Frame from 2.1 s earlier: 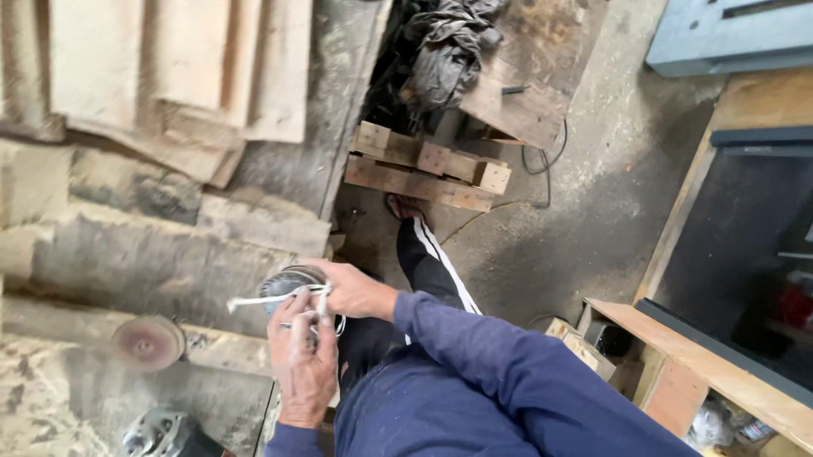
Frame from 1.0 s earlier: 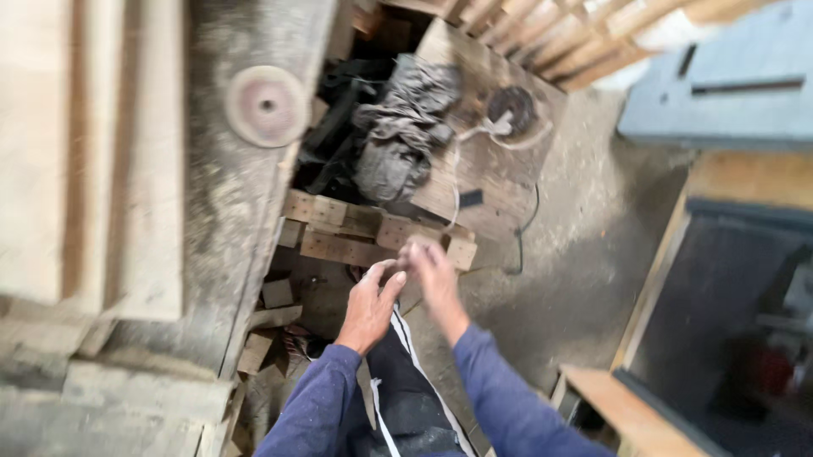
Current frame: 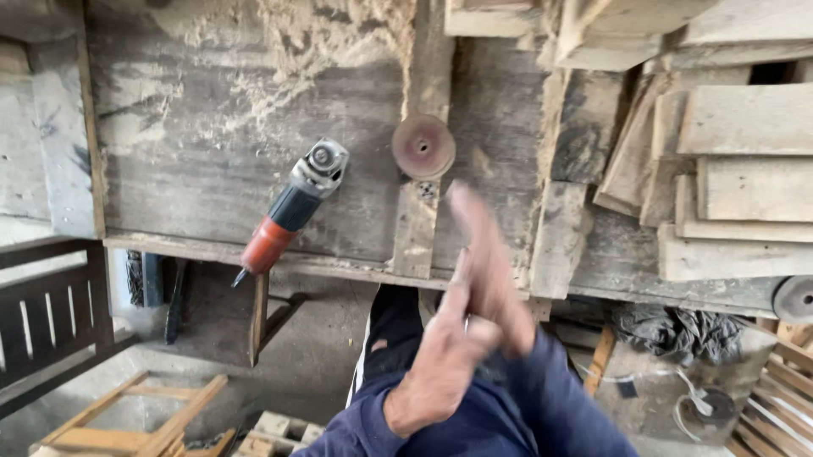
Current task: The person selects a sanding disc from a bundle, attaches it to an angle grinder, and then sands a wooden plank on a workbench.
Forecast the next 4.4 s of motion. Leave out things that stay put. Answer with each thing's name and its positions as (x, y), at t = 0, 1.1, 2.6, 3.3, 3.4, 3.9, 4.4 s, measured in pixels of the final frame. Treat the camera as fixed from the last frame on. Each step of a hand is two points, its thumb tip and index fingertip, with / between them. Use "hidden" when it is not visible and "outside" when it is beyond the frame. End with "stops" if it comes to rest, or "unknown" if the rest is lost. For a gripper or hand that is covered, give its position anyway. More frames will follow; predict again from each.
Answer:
stack of reddish sanding discs: (423, 147) (427, 127) (341, 198) (367, 227) (372, 229) (380, 232) (405, 242)
left hand: (479, 329)/(480, 273) (402, 144)/(396, 110) (361, 234)/(295, 149) (403, 277)/(318, 193) (414, 274)/(326, 199) (442, 268)/(303, 177) (447, 270)/(359, 195)
right hand: (451, 259)/(467, 198) (449, 133)/(441, 113) (359, 207)/(353, 170) (430, 219)/(371, 214) (438, 224)/(377, 217) (426, 211)/(382, 197) (443, 228)/(406, 229)

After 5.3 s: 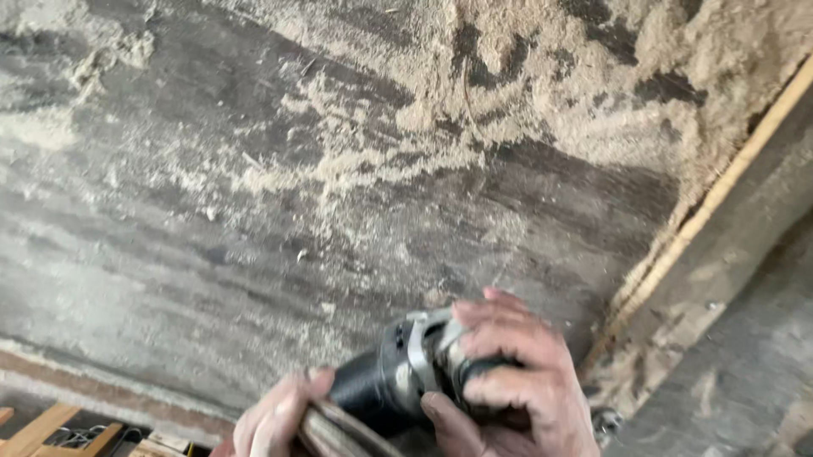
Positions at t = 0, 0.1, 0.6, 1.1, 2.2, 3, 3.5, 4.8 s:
stack of reddish sanding discs: (349, 434) (353, 436) (382, 446) outside (389, 371) (361, 371) (341, 409) outside
red and black angle grinder: (375, 387) (372, 392) (340, 419) stops
dark round grinder flange washer: (485, 381) (487, 389) (607, 440) (603, 446) (491, 394) (486, 359) (478, 378) (478, 378)
left hand: (346, 382)/(285, 375) (356, 380)/(297, 366) outside/(303, 371) outside/(253, 415) (470, 388)/(308, 323) (453, 383)/(270, 326) (441, 419)/(242, 362) outside
right hand: (435, 396)/(488, 380) (423, 392)/(466, 383) (578, 443)/(600, 399) (580, 439)/(558, 396) (505, 400)/(498, 370) (480, 367)/(494, 337) (467, 415)/(511, 351) outside/(539, 434)

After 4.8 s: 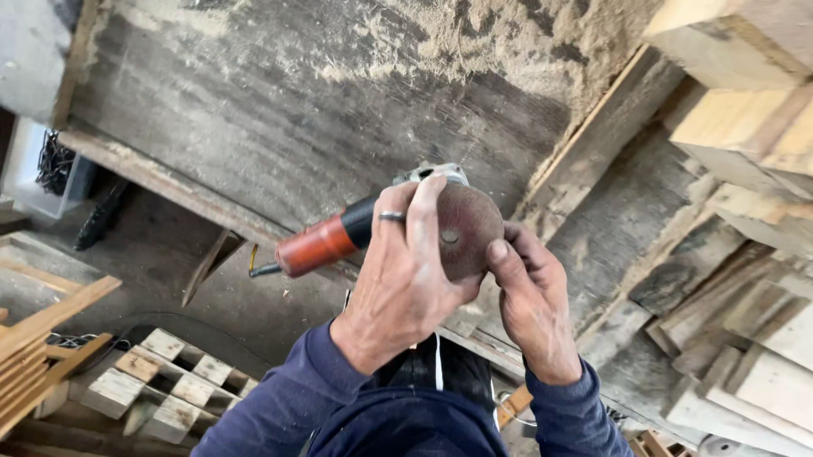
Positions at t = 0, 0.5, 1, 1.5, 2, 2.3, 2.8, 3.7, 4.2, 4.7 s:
stack of reddish sanding discs: (455, 234) (480, 276) (488, 280) (495, 283) (488, 299) (496, 314) (473, 313) (470, 279) (466, 272) (460, 251)
left hand: (477, 270)/(439, 172) (512, 325)/(460, 230) (521, 332)/(468, 232) (535, 342)/(466, 236) (429, 307)/(470, 286) (425, 327)/(489, 280) (412, 314)/(465, 278) (432, 283)/(425, 248) (432, 280)/(425, 244) (480, 297)/(412, 213)
right hand: (492, 245)/(478, 226) (517, 277)/(498, 250) (524, 283)/(501, 251) (531, 280)/(511, 249) (527, 298)/(504, 266) (534, 314)/(516, 273) (508, 313)/(495, 268) (501, 275)/(493, 238) (497, 267)/(486, 231) (491, 246)/(486, 214)

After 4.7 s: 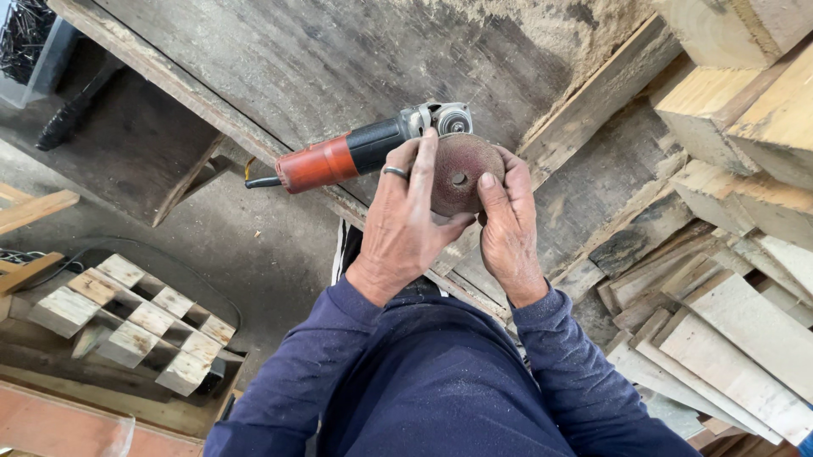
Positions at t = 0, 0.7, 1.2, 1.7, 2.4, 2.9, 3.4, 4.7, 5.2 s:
stack of reddish sanding discs: (460, 175) (458, 135) stops
left hand: (471, 221)/(425, 127) (454, 181)/(438, 82) (456, 175)/(440, 75) (461, 186)/(444, 72) (462, 177)/(453, 72) (457, 177)/(446, 77) (459, 174)/(446, 75) (461, 168)/(451, 91) (459, 170)/(454, 89)
right hand: (488, 175)/(486, 148) (485, 136)/(479, 113) (485, 132)/(480, 110) (483, 136)/(481, 116) (481, 132)/(481, 105) stops

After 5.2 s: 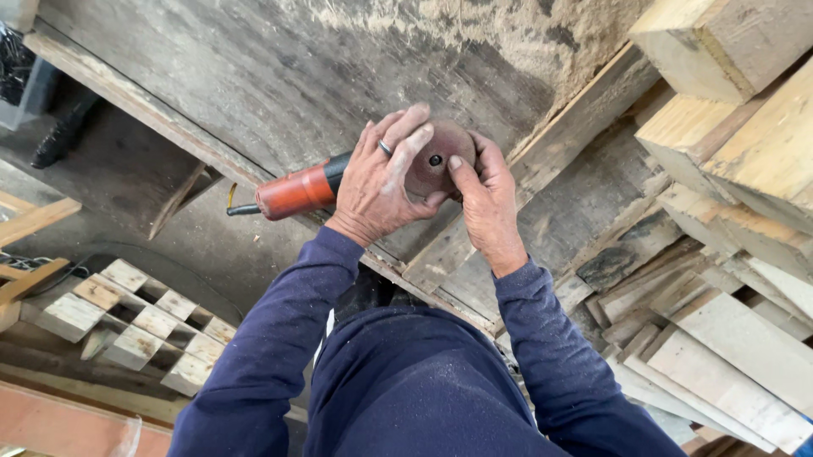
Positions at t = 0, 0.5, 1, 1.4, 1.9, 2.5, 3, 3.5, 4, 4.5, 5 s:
metal lock nut with holes: hidden hidden (486, 233) (487, 237) (502, 238) (468, 200) (467, 200) (467, 200) (484, 194) (465, 170) (437, 166)
right hand: (457, 161)/(457, 135) (456, 157)/(456, 130) (498, 243)/(506, 221) (480, 248)/(487, 226) (494, 240)/(501, 228) (470, 182)/(468, 176) (466, 184)/(466, 181) (466, 184)/(462, 178) (490, 196)/(492, 177) (465, 182)/(474, 172) (439, 182)/(440, 155)

